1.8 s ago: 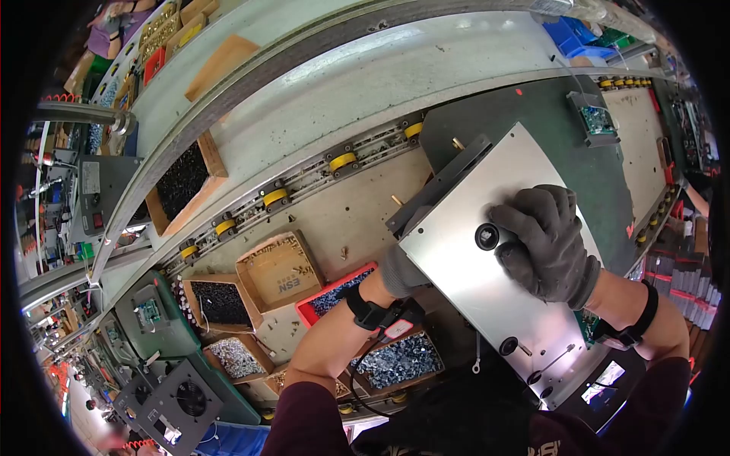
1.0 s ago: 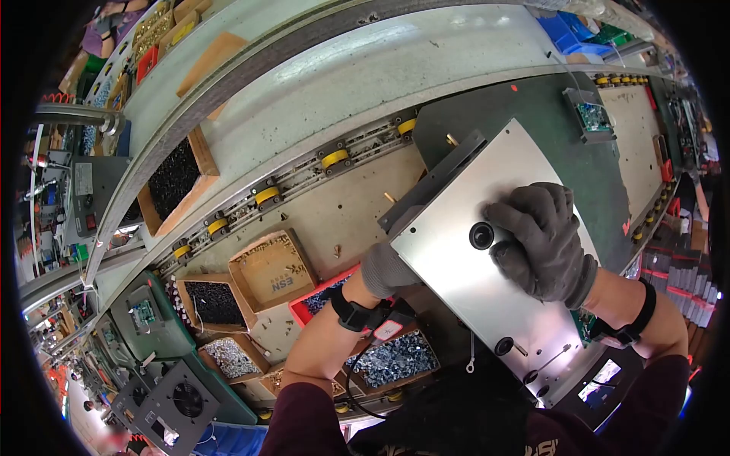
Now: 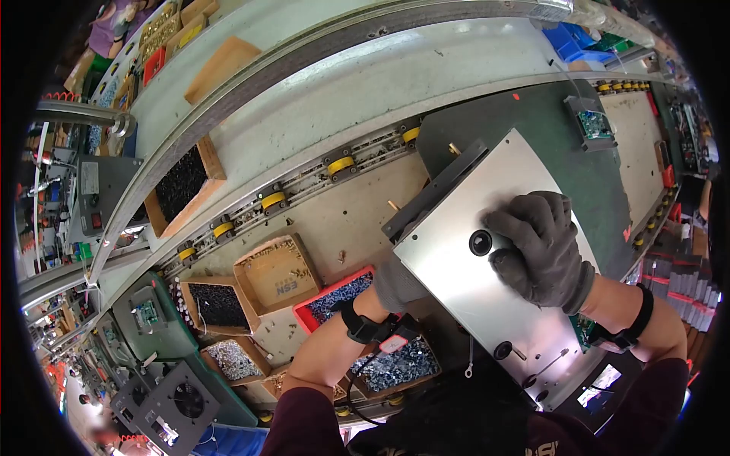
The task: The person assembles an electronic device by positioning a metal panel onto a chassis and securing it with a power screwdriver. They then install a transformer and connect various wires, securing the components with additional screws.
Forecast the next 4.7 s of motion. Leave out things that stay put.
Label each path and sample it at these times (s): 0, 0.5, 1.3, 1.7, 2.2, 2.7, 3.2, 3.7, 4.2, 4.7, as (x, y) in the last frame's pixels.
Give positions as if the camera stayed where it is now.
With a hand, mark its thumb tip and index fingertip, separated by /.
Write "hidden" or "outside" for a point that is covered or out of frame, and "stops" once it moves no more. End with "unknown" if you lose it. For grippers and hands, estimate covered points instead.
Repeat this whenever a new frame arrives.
silver metal panel with green circuit board: (513, 271) (510, 277) (502, 265) (503, 267) (506, 270) (509, 269) (508, 265) (529, 346) (547, 367) (580, 420)
left hand: (468, 273)/(473, 231) (464, 267)/(474, 231) (466, 261)/(469, 226) (466, 266)/(476, 232) (468, 264)/(465, 230) (476, 258)/(460, 208) (452, 254)/(460, 217) (461, 242)/(461, 205) (437, 257)/(434, 233) (464, 327)/(461, 312)
right hand: (499, 253)/(495, 217) (499, 253)/(494, 217) (499, 250)/(492, 213) (499, 248)/(493, 212) (500, 252)/(495, 214) (501, 252)/(496, 216) (502, 249)/(495, 213) (498, 266)/(488, 249) (499, 261)/(497, 248) outside/(585, 450)

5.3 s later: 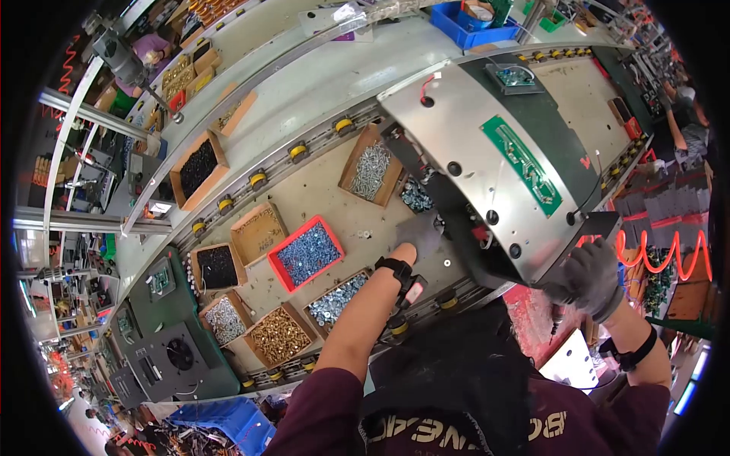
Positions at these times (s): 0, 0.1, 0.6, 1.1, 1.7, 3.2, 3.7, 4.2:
silver metal panel with green circuit board: (493, 163) (517, 146) (588, 107) hidden hidden hidden hidden hidden
dark metal chassis with silver panel: (481, 202) (505, 183) (575, 131) stops
green conveyor pallet: (525, 148) (545, 136) (601, 108) hidden hidden hidden hidden hidden
green conveyor pallet: (169, 319) (169, 319) (169, 319) (178, 338) (190, 326) (342, 216) stops
dark gray chassis with fan vent: (165, 363) (165, 363) (165, 363) (163, 365) (173, 358) (398, 243) stops
red twisted wire with white connector: hidden hidden hidden hidden hidden hidden (200, 295) (263, 316)
left hand: (437, 229)/(431, 218) (439, 231)/(436, 220) (352, 299)/(348, 289) (228, 362)/(219, 364) (236, 352)/(226, 360) (209, 295)/(204, 293) (194, 305)/(198, 306) (241, 340)/(249, 337)
right hand: (554, 287)/(569, 268) (579, 260)/(590, 238) (475, 213)/(468, 199) (462, 196)/(462, 191) (408, 220)/(410, 211) (500, 280)/(498, 278) (380, 343)/(385, 343) (237, 341)/(240, 336)

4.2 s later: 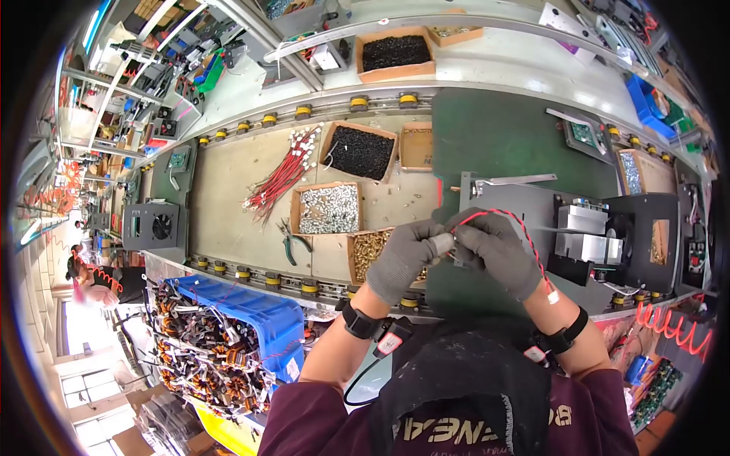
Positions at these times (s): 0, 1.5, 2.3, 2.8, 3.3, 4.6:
red twisted wire with white connector: (513, 222) (475, 176) (483, 167) (491, 240) (431, 296) (305, 201)
left hand: (444, 235)/(446, 237) (488, 227)/(485, 219) (503, 225)/(504, 228) (527, 248)/(529, 257) (482, 263)/(493, 276) (211, 247)/(221, 223)
right hand: (463, 233)/(452, 230) (492, 248)/(485, 256) (532, 258)/(526, 249) (544, 295)/(545, 278) (515, 290)/(506, 282) (364, 213)/(359, 194)

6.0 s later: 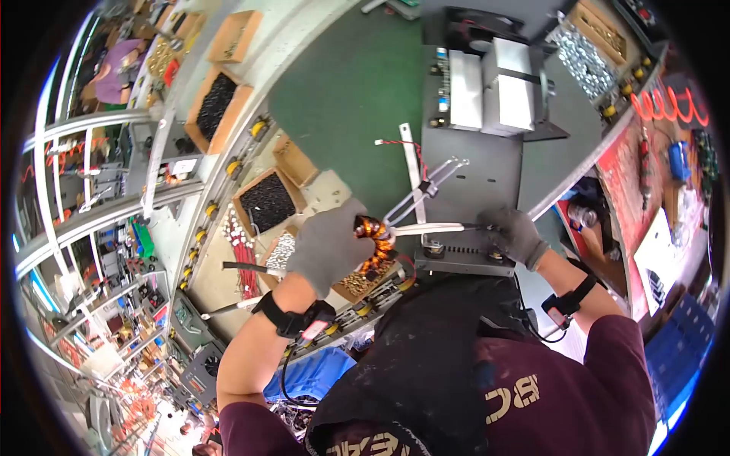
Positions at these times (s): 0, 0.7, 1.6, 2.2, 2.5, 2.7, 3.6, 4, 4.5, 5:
dark gray chassis with fan vent: (479, 125) (479, 125) (479, 125) (479, 125) (479, 125) (479, 125) (479, 125) (479, 125) (476, 93) (385, 112)
red twisted wire with white connector: (413, 148) (443, 163) (447, 173) (448, 173) (448, 176) (451, 179) hidden hidden hidden (414, 217)
copper toroidal transformer with white leads: (372, 239) (386, 255) (389, 262) (390, 258) (391, 259) (390, 246) (511, 196) (509, 188) (489, 181) (406, 162)
left hand: (364, 243)/(358, 218) (384, 252)/(379, 231) (382, 260)/(383, 237) (381, 261)/(382, 236) (380, 261)/(381, 238) (379, 252)/(383, 225) (504, 181)/(504, 172) (508, 182)/(507, 167) (485, 172)/(483, 159) (397, 180)/(398, 148)
right hand: (488, 235)/(482, 222) (500, 247)/(496, 240) (500, 252)/(499, 248) (499, 242)/(500, 241) (500, 243)/(505, 239) (473, 251)/(468, 238) (500, 239)/(502, 235) (596, 117)/(587, 99) (522, 4)/outside outside

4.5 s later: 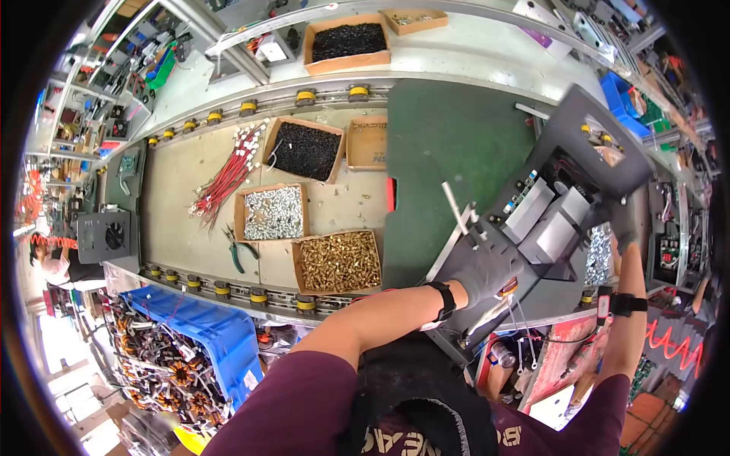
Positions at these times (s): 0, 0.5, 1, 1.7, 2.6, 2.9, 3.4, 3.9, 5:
dark gray chassis with fan vent: (542, 228) (493, 189) stops
copper toroidal transformer with white leads: (502, 285) (460, 228) stops
red and black pneumatic screwdriver: (586, 348) (586, 348) (586, 348) (586, 348) (581, 336) (461, 321) (436, 328) (524, 338) (507, 309)
left hand: (504, 277)/(509, 268) (445, 234)/(462, 214) (289, 194)/(281, 183) (259, 203)/(263, 197) (263, 215)/(269, 208) (351, 216)/(364, 228) (397, 243)/(404, 251) (400, 176)/(413, 158) (449, 220)/(454, 200)
right hand: (603, 199)/(603, 184) (541, 99)/(546, 87) (632, 229)/(636, 215) (567, 365)/(568, 357) (570, 337)/(584, 311) (457, 344)/(470, 316) (426, 355)/(439, 327) (501, 369)/(514, 340) (492, 333)/(509, 314)

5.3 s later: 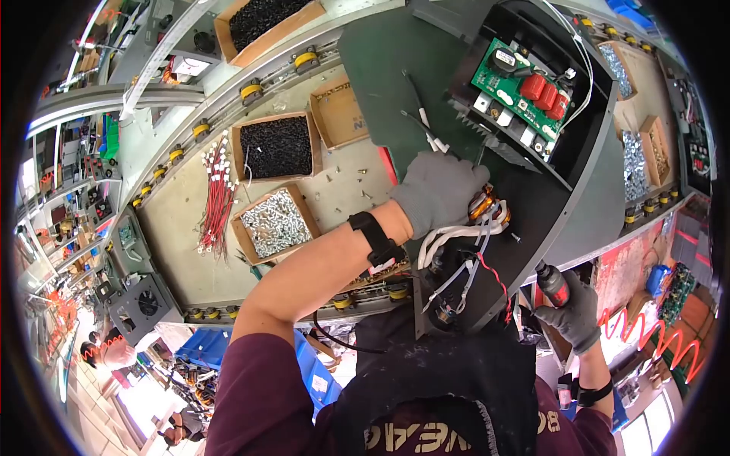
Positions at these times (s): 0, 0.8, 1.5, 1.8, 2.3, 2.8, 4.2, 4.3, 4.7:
red twisted wire with white connector: (496, 279) (497, 291) (510, 277) (514, 300) (514, 300) (514, 300) (491, 291) stops
red and black pneumatic screwdriver: (553, 285) (556, 277) (559, 274) (583, 297) (596, 406) (624, 401) (564, 272) stops
left hand: (471, 200)/(472, 181) (484, 218)/(470, 190) (486, 226)/(467, 189) (405, 177)/(410, 160) (608, 306)/(566, 284) (654, 316)/(618, 277) (466, 209)/(482, 196) stops
right hand: (537, 311)/(554, 282) (542, 293)/(567, 269) (545, 300)/(575, 263) (570, 321)/(585, 285) (562, 391)/(591, 339) (593, 391)/(581, 344) (541, 296)/(549, 268) (540, 289)/(550, 264) (539, 279)/(553, 260)

